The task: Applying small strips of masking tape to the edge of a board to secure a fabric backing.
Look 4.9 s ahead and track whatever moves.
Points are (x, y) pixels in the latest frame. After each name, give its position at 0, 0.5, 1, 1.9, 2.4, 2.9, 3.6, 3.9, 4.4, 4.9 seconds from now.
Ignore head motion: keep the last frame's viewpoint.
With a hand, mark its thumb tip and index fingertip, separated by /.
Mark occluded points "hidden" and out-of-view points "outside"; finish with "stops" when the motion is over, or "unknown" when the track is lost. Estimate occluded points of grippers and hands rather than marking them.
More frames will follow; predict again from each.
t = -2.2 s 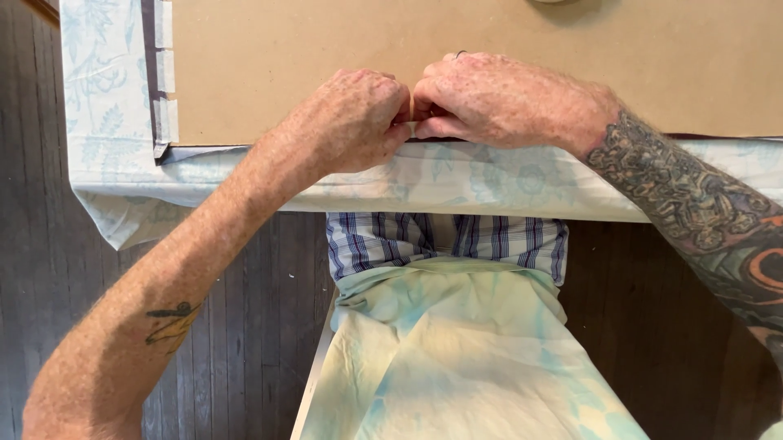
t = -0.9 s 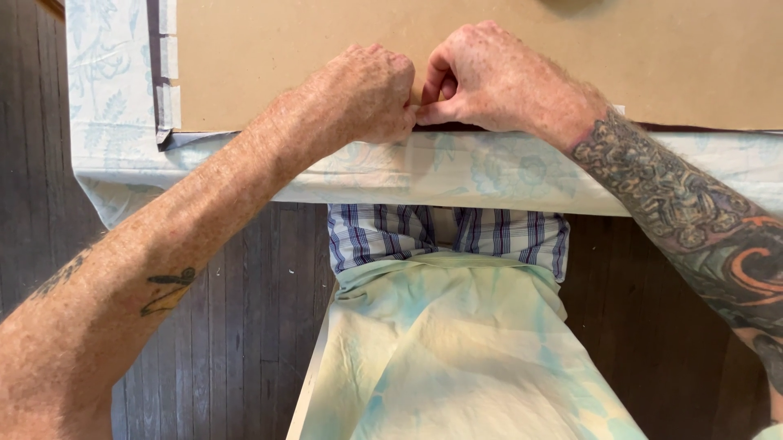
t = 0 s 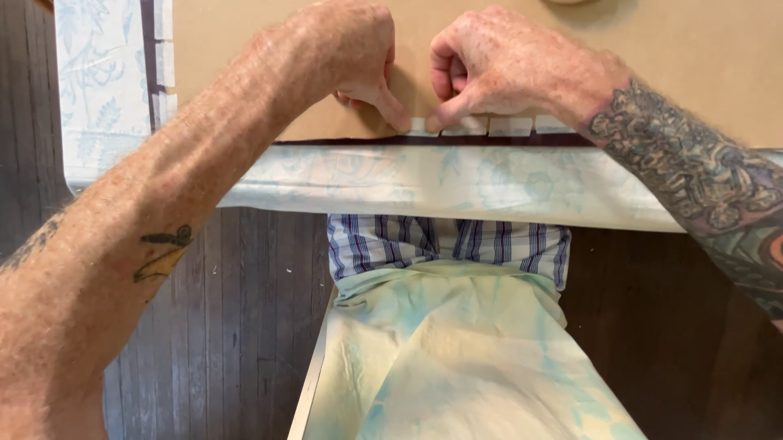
masking tape roll: (566, 1) (566, 1) (566, 1) (566, 1) (566, 1) (566, 1) (566, 1) (566, 1) outside outside
dark fabric backing: (422, 139) (438, 134) stops
left hand: (403, 133)/(361, 104) (409, 124)/(413, 104) (442, 174)/(426, 117) (454, 165)/(432, 91) (421, 173)/(403, 127) (417, 173)/(393, 129) (391, 166)/(376, 141) (399, 154)/(389, 122) (547, 2)/outside (608, 9)/outside
right hand: (432, 131)/(455, 106) (456, 106)/(456, 107) (451, 107)/(466, 121) (477, 102)/(476, 105) (420, 114)/(442, 122) (403, 117)/(428, 121) (398, 103)/(419, 109) (417, 109)/(440, 117) outside (667, 16)/outside

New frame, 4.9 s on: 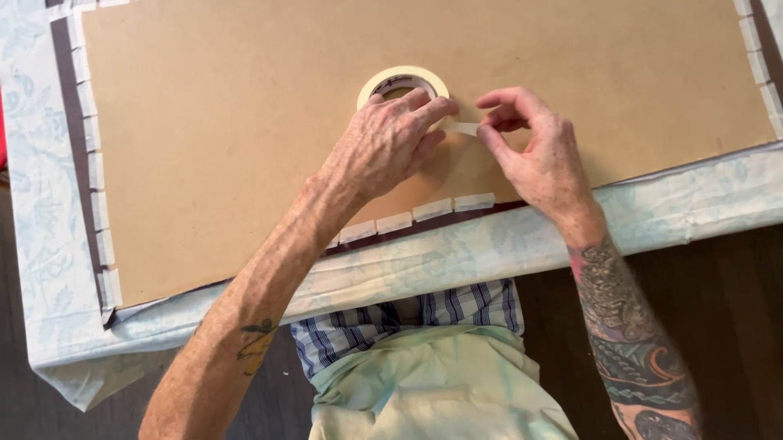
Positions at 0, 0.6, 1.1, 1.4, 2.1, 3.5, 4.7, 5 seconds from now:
masking tape roll: (404, 104) (400, 110) (423, 84) (389, 145) stops
small masking tape strip: (462, 127) (471, 112) (430, 174) (336, 250) (275, 270) (276, 264) (290, 259) (291, 259)
dark fabric backing: (349, 247) (349, 247) (349, 247) (349, 247) (349, 247) (349, 247) (310, 254) (309, 254)
left hand: (437, 133)/(451, 111) (470, 103)/(459, 108) (451, 92)/(493, 48) (250, 232)/(237, 196) (266, 264)/(258, 252) (269, 264)/(261, 244) (284, 260)/(281, 260) (280, 255)/(275, 264)
right hand: (476, 131)/(478, 106) (467, 112)/(471, 107) (425, 188)/(429, 158) (346, 248)/(329, 208) (283, 271)/(273, 238) (285, 266)/(281, 243) (293, 268)/(289, 258) (293, 265)/(302, 254)

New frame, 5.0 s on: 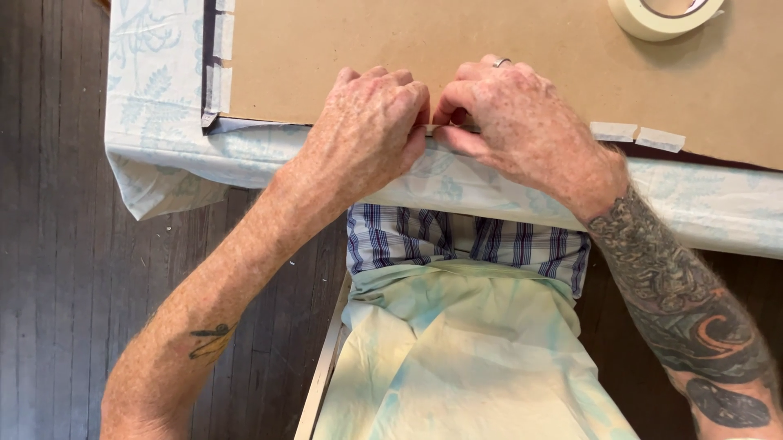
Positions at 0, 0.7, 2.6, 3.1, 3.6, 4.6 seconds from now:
small masking tape strip: (431, 128) (433, 127) (425, 113) (423, 121) (427, 129) (443, 118)
dark fabric backing: (431, 136) (433, 136) (439, 127) (429, 134) (424, 144) (464, 141)
left hand: (418, 121)/(407, 128) (423, 121)/(408, 125) (400, 106)/(390, 108) (420, 117)/(394, 107) (410, 138)/(376, 98) (442, 174)/(439, 120)
right hand: (436, 135)/(446, 126) (441, 137)/(435, 123) (420, 115)/(466, 122) (440, 129)/(455, 98) (447, 138)/(464, 113) (444, 126)/(469, 107)

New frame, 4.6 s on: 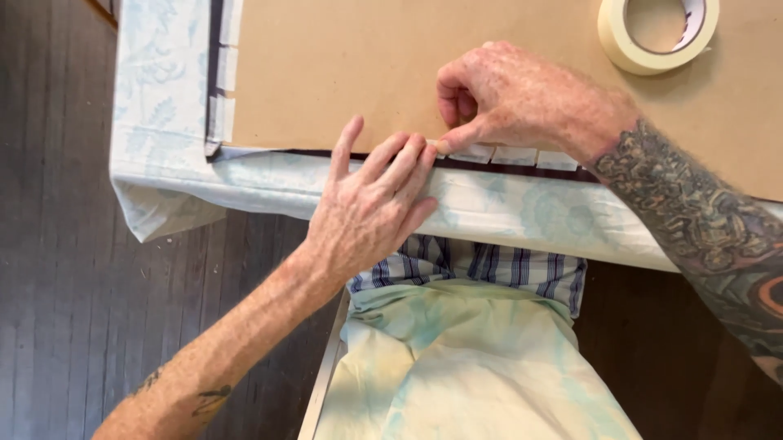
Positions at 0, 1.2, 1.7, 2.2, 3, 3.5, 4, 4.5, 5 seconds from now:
masking tape roll: (658, 27) (658, 27) (658, 27) (658, 27) (658, 27) (658, 27) (658, 27) outside outside
left hand: (435, 197)/(432, 145) (466, 210)/(431, 142) (463, 214)/(434, 143) (466, 215)/(434, 142) (480, 207)/(440, 136) (474, 182)/(433, 82) (517, 207)/(520, 146) (651, 79)/(688, 38) (663, 57)/(686, 37)
right hand: (437, 150)/(461, 132) (450, 156)/(456, 154) (453, 145)/(467, 151) (444, 148)/(464, 155) (480, 121)/(490, 130) (661, 130)/(650, 117) (739, 151)/(736, 129) (680, 92)/(741, 15) (708, 38)/(730, 15)

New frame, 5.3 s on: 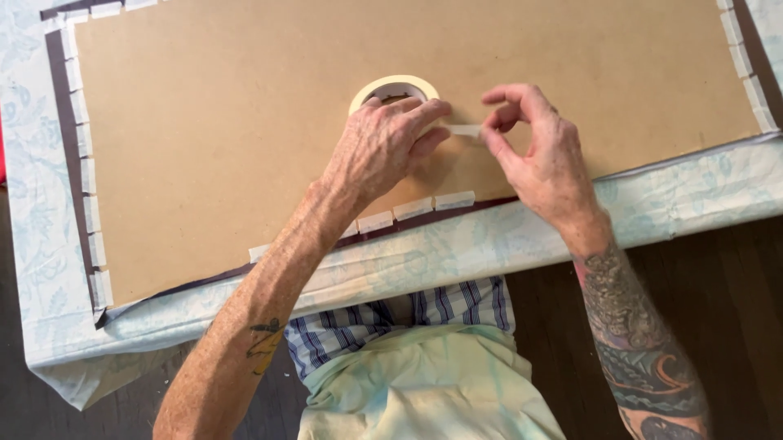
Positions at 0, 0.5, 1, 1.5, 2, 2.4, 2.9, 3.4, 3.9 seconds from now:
masking tape roll: (395, 110) (418, 100) (436, 91) (408, 111) stops
small masking tape strip: (462, 130) (467, 119) (470, 157) (290, 255) (221, 251) (207, 252) (190, 253) (173, 254) (219, 263)
dark fabric backing: (245, 270) (245, 270) (245, 270) (245, 270) (212, 280) (211, 283) (200, 286) (198, 281) (218, 274)
left hand: (447, 129)/(446, 111) (464, 124)/(462, 123) (484, 134)/(489, 86) (202, 291)/(185, 253) (110, 324)/(95, 320) (101, 319)/(83, 319) (97, 313)/(92, 312) (97, 303)/(112, 299) (129, 303)/(121, 294)
right hand: (485, 133)/(489, 100) (462, 124)/(470, 115) (467, 171)/(483, 146) (297, 259)/(264, 212) (259, 292)/(207, 208) (142, 307)/(26, 295) (103, 306)/(10, 265) (183, 264)/(158, 228) (219, 261)/(221, 255)

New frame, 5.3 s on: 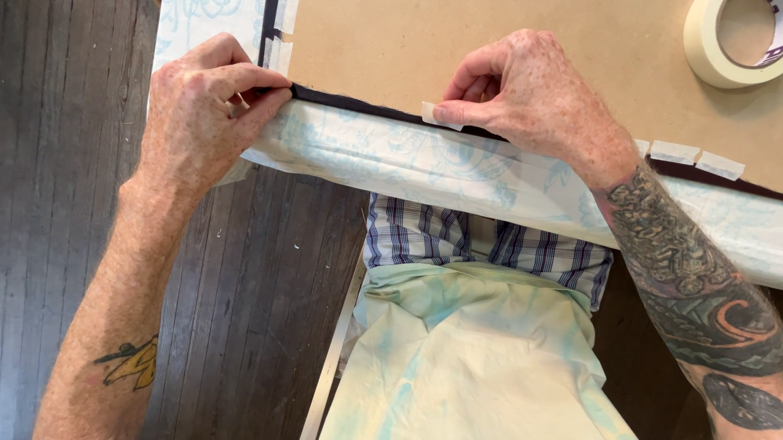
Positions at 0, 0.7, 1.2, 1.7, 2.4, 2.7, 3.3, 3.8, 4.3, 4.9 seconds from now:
dark fabric backing: (398, 115) (392, 115) (393, 116) (394, 116) (443, 129) (443, 129) (444, 129) (438, 129) stops
left hand: (288, 89)/(286, 85) (285, 89)/(283, 86) (284, 90)/(281, 86) (287, 99)/(276, 77) (438, 146)/(424, 116) (441, 163)/(426, 117) (431, 114)/(425, 111) (428, 110)/(419, 119) (435, 110)/(416, 114) (426, 102)/(410, 104)
right hand: (426, 113)/(450, 120) (411, 115)/(448, 118) (432, 120)/(459, 95) (455, 124)/(467, 99) (450, 121)/(473, 103) (453, 121)/(478, 104) (469, 127)/(460, 99) (446, 125)/(461, 122) (439, 127)/(455, 122) (436, 114)/(457, 120)

